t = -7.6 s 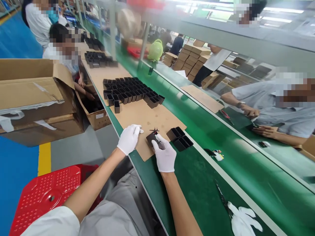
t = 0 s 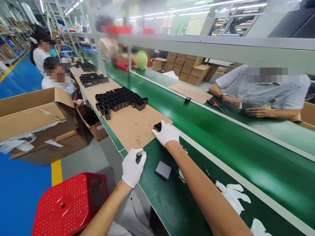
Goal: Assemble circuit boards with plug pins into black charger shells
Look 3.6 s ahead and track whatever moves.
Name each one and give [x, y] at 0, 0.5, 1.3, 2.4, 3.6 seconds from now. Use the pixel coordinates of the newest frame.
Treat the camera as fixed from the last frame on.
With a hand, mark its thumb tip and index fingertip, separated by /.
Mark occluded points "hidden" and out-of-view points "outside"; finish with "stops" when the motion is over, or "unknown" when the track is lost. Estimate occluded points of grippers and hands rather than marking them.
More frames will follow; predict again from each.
black charger shell: [163, 170] [157, 162] [144, 151] stops
green circuit board with plug pins: hidden [176, 152] [179, 153] [202, 219] [177, 201]
bunch of black charger shells: [159, 128] [179, 181] [163, 174] stops
black charger shell: hidden hidden [151, 172] [172, 201] [166, 199]
left hand: [143, 154]/[143, 152] [156, 169]/[160, 155] [143, 163]/[143, 146] [162, 206]/[181, 182] [164, 214]/[180, 182]
right hand: [152, 130]/[161, 124] [170, 177]/[183, 163] [189, 158]/[178, 147] [188, 229]/[194, 198] [171, 207]/[176, 185]

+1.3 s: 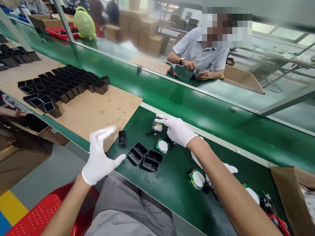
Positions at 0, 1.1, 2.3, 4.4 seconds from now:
green circuit board with plug pins: [157, 127] [197, 189] [170, 181] hidden
black charger shell: [135, 157] [164, 180] [158, 180] [170, 200]
left hand: [124, 152]/[118, 134] [155, 187]/[168, 158] [158, 193]/[167, 159] [163, 210]/[176, 182]
right hand: [167, 128]/[155, 121] [186, 203]/[182, 166] [163, 186]/[165, 164] unknown

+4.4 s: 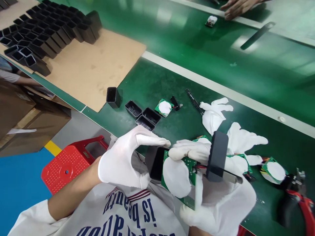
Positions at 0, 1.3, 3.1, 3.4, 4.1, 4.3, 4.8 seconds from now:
black charger shell: [157, 163] [145, 159] [149, 161] [148, 161] [147, 160] stops
left hand: [150, 171]/[168, 145] [146, 171]/[156, 141] [144, 171]/[159, 141] [149, 178]/[159, 142] [149, 180]/[157, 143] [149, 180]/[155, 142] [147, 173]/[154, 142]

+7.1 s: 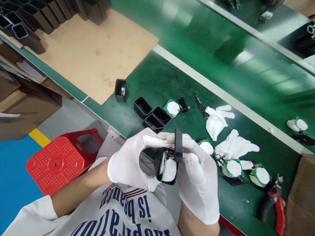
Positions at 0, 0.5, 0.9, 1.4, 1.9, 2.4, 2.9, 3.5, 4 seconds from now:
green circuit board with plug pins: [168, 168] [184, 179] [202, 205] [231, 212] [218, 164] [207, 158] [214, 150] [231, 150] [227, 143]
black charger shell: [162, 165] [178, 178] [194, 199] [211, 204] [235, 203] [220, 200] [196, 172] [203, 156] [205, 151]
left hand: [165, 176]/[173, 146] [174, 182]/[193, 164] [187, 197]/[217, 196] [204, 206]/[232, 197] [243, 219]/[295, 221] [215, 207]/[252, 198] [195, 180]/[218, 167] [204, 173]/[207, 135] [211, 175]/[203, 127]
right hand: [184, 149]/[165, 139] [180, 186]/[196, 171] [196, 203]/[219, 201] [201, 215]/outside [224, 192]/[214, 166] [211, 192]/[192, 179] [210, 176]/[202, 154] [242, 172]/[207, 137] [246, 169]/[207, 133]

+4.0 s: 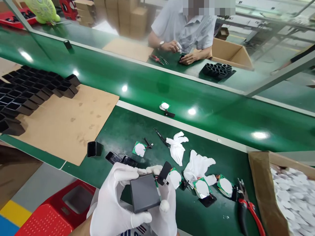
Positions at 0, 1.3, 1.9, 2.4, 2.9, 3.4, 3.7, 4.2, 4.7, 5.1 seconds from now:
green circuit board with plug pins: [158, 180] [148, 188] [99, 171] [120, 183] [138, 193] [155, 202] [159, 210] [159, 205] [162, 212] [168, 208]
black charger shell: [145, 192] [136, 192] [97, 176] [116, 186] [132, 195] [146, 202] [149, 207] [150, 201] [152, 211] [146, 204]
left hand: [152, 211]/[138, 176] [143, 207]/[143, 172] [97, 184]/[119, 162] unknown
right hand: [164, 201]/[153, 170] [158, 178]/[148, 169] [131, 93]/[134, 90] [150, 110]/[153, 102] unknown

